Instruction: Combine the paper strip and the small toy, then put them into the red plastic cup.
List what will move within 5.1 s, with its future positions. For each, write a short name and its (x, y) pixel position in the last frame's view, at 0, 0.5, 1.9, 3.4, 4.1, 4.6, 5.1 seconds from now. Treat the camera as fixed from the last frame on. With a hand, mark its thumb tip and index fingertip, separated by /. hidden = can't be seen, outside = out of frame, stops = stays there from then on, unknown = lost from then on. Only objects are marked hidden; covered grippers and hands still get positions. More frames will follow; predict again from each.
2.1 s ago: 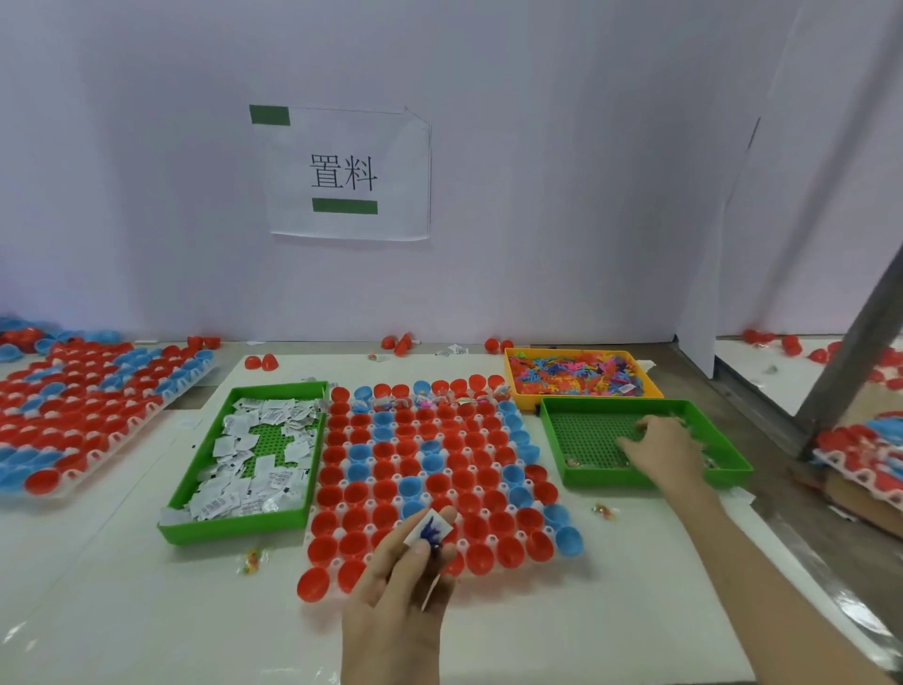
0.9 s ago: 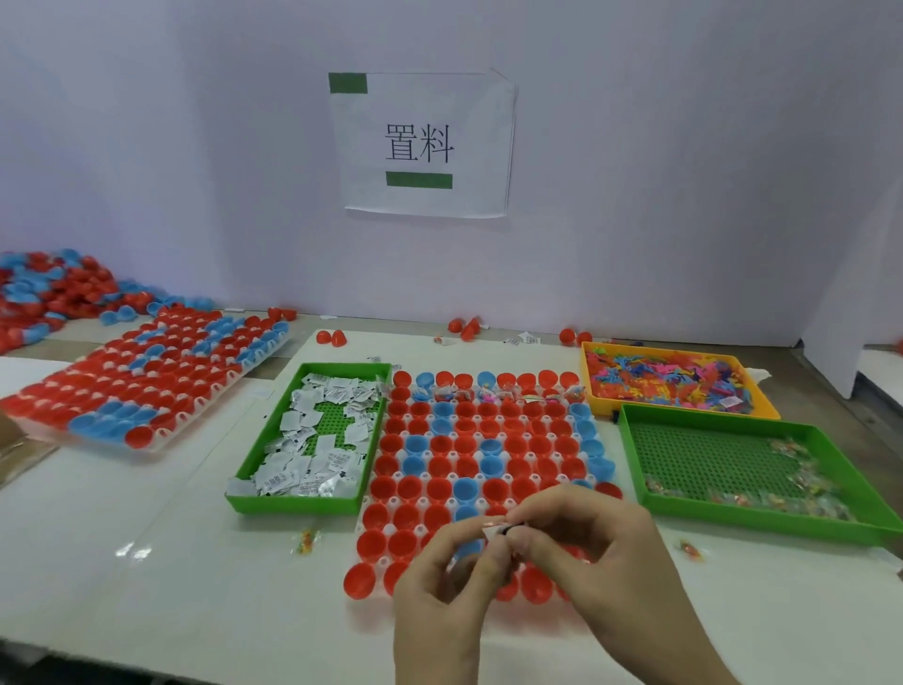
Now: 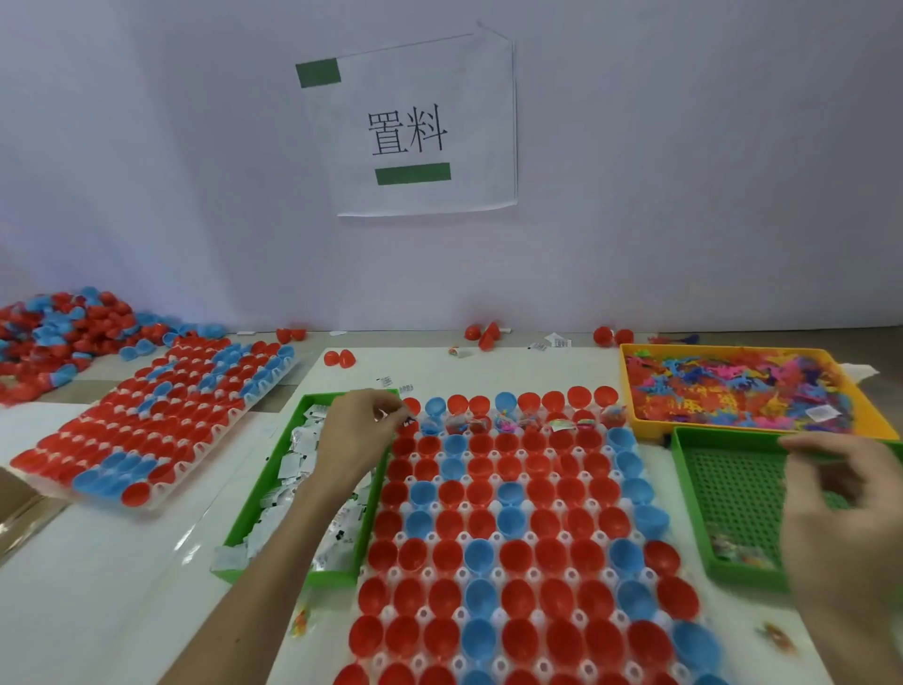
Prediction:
folded white paper strip: hidden hidden (387, 565) (456, 544) (497, 445) (528, 476) (474, 506)
small orange toy: hidden hidden hidden (422, 582) (520, 479) (526, 533) hidden
left hand: (405, 407)/(407, 408) (418, 417)/(418, 417) (406, 601)/(402, 575) (415, 597)/(403, 557) (513, 500)/(493, 461) (514, 556)/(490, 504) (437, 557)/(422, 536)
right hand: (803, 449)/(795, 437) (808, 452)/(794, 438) (684, 399)/(677, 394) (765, 545)/(747, 519) (766, 484)/(768, 465) (508, 479)/(519, 457) (445, 541)/(450, 513)

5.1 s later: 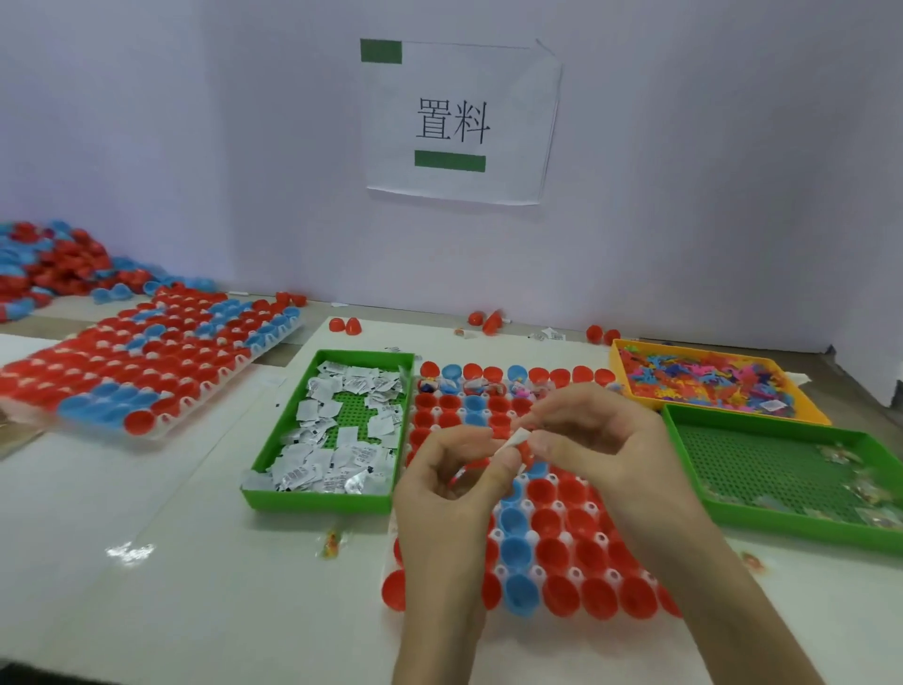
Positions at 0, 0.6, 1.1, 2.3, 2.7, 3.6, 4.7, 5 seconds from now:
folded white paper strip: (512, 442) (533, 456) hidden hidden hidden (438, 422) stops
folded white paper strip: hidden hidden hidden hidden hidden hidden (540, 403) (591, 425)
small red toy: hidden hidden hidden hidden hidden hidden (701, 371) (642, 404)
left hand: (524, 450)/(501, 439) (555, 464)/(543, 441) (427, 395)/(421, 395) (424, 412)/(427, 408) (422, 413)/(429, 413) (383, 406)/(384, 407) (549, 409)/(541, 396) (585, 424)/(594, 417)
right hand: (525, 442)/(529, 418) (551, 447)/(550, 422) (701, 395)/(691, 389) (696, 396)/(687, 394) (696, 397)/(687, 397) (697, 392)/(706, 373) (697, 369)/(698, 367) (651, 408)/(634, 399)

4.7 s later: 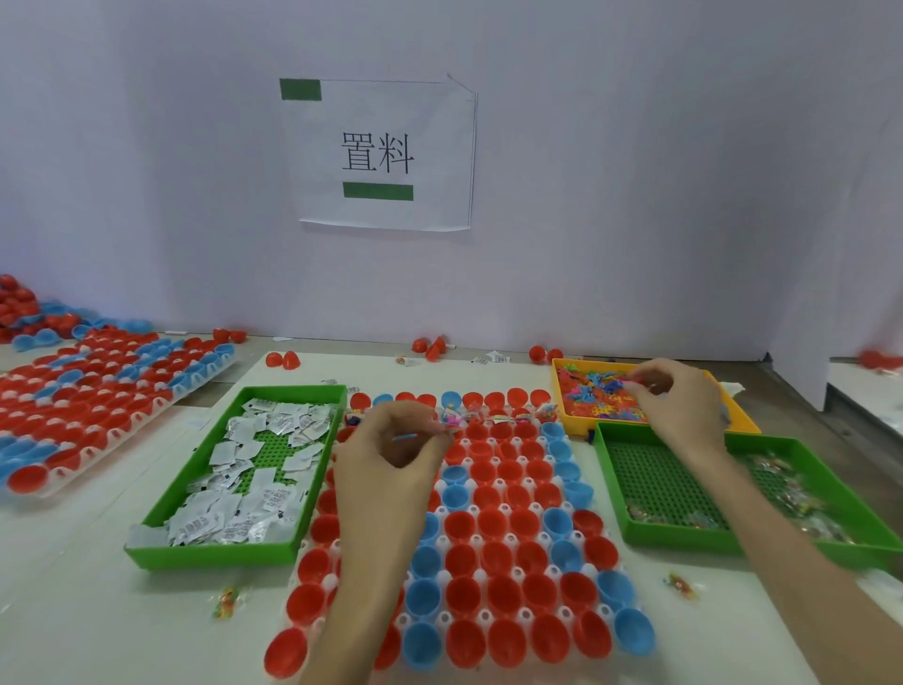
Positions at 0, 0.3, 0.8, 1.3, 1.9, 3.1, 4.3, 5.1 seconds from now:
folded white paper strip: (440, 428) (492, 447) (513, 498) (507, 503) (499, 503) (506, 511) hidden hidden
small red toy: (631, 384) (543, 422) (510, 482) (506, 495) (498, 494) (509, 496) hidden hidden
left hand: (452, 433)/(440, 420) (487, 447)/(493, 439) (499, 482)/(521, 468) (515, 503)/(536, 491) (494, 503)/(522, 488) (506, 511)/(503, 492) (353, 427)/(367, 440) (366, 436)/(374, 453)
right hand: (627, 382)/(627, 381) (550, 426)/(535, 417) (508, 478)/(506, 463) (512, 472)/(507, 473) (627, 509)/(617, 492) (512, 509)/(497, 492) (550, 430)/(539, 432) (552, 429)/(541, 430)

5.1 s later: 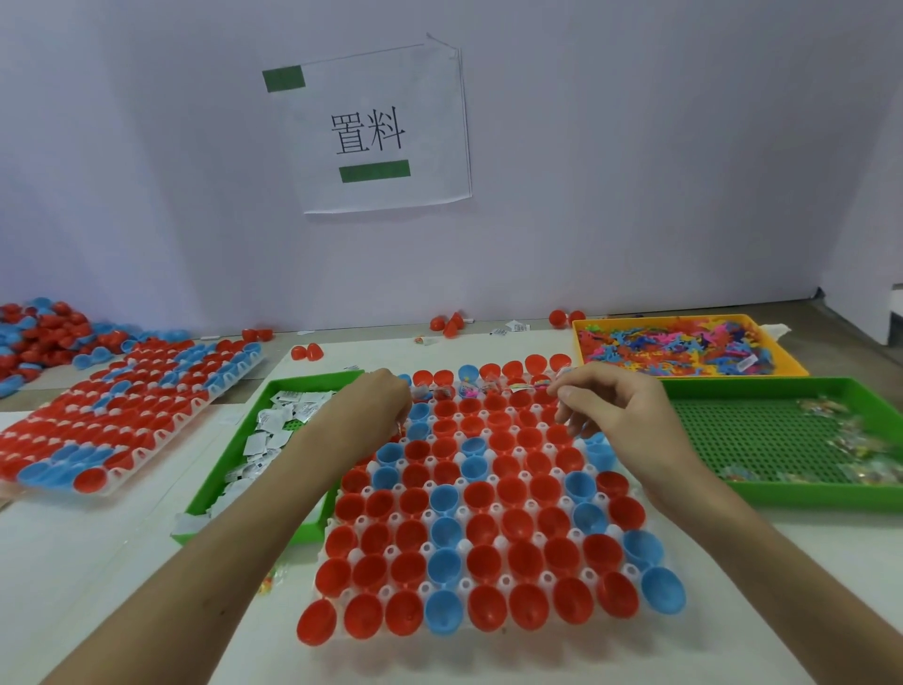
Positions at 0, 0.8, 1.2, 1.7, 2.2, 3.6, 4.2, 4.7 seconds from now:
left hand: (383, 416)/(391, 431) (383, 422)/(397, 422) (398, 422)/(409, 413) (393, 400)/(404, 391) (392, 415)/(404, 411) (401, 419)/(409, 410) (399, 418)/(406, 418) (323, 386)/(325, 380)
right hand: (561, 390)/(548, 393) (573, 382)/(558, 384) (576, 381)/(561, 383) (577, 379)/(561, 381) (577, 381)/(562, 381) (577, 380)/(563, 381) (578, 381)/(563, 383) (604, 367)/(589, 370)

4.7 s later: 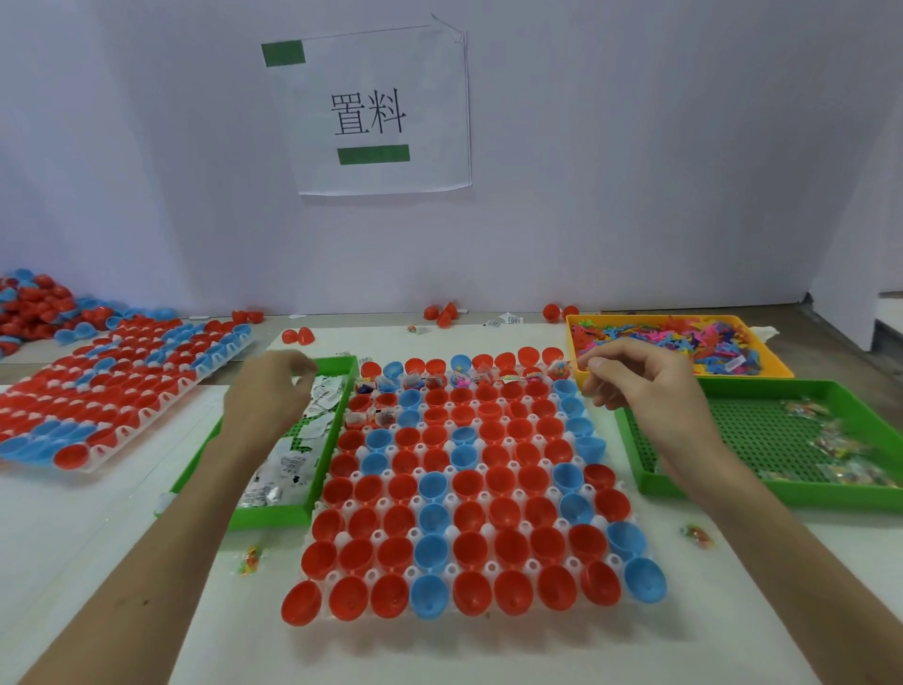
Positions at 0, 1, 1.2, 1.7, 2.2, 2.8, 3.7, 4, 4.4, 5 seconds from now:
folded white paper strip: hidden hidden (309, 398) (488, 373) (548, 412) (496, 394) (540, 433) (532, 446) (525, 463) (400, 399)
small yellow toy: hidden hidden (667, 344) (532, 393) (519, 394) (503, 395) (553, 441) (545, 438) hidden hidden
small clear toy packet: hidden hidden hidden hidden hidden hidden (558, 433) (550, 443) (539, 456) hidden
left hand: (313, 370)/(315, 364) (323, 413)/(317, 415) (315, 391)/(305, 402) (486, 373)/(482, 369) (543, 391)/(551, 379) (508, 403)/(503, 384) (557, 441)/(556, 420) (558, 456)/(528, 438) (543, 474)/(538, 460) (402, 392)/(404, 391)
right hand: (596, 360)/(582, 363) (664, 360)/(673, 355) (664, 341)/(671, 338) (544, 392)/(535, 372) (546, 401)/(549, 389) (656, 454)/(658, 453) (548, 424)/(542, 417) (532, 450)/(532, 436) (524, 467)/(527, 452) (553, 411)/(542, 409)

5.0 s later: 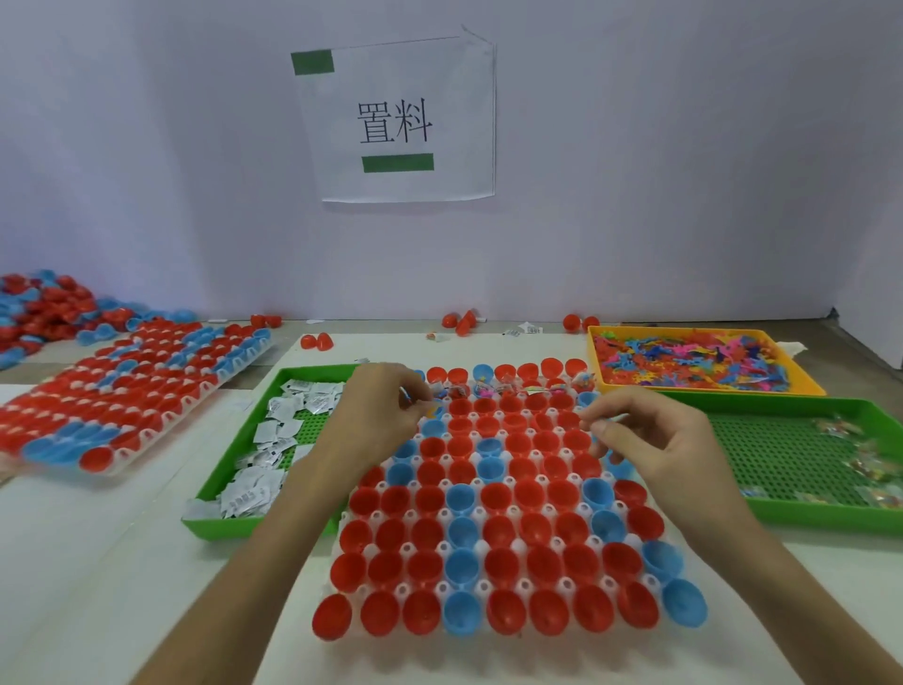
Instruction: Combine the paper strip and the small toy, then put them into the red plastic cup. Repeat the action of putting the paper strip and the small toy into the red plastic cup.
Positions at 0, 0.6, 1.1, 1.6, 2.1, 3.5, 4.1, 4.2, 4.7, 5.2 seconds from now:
folded white paper strip: (427, 407) hidden hidden hidden hidden hidden (437, 423) stops
left hand: (430, 400)/(431, 398) (425, 391)/(436, 395) (438, 401)/(444, 400) (438, 404)/(446, 402) (437, 411)/(445, 409) (439, 419)/(455, 421) (398, 373)/(410, 360) (349, 377)/(360, 359) (343, 421)/(336, 399) (329, 357)/(329, 338)
right hand: (588, 425)/(582, 423) (603, 417)/(592, 412) (603, 416)/(591, 416) (603, 419)/(590, 417) (600, 420)/(587, 420) (598, 426)/(585, 425) (607, 419)/(593, 418) (614, 415)/(601, 413) (700, 421)/(695, 407) (704, 460)/(700, 447)

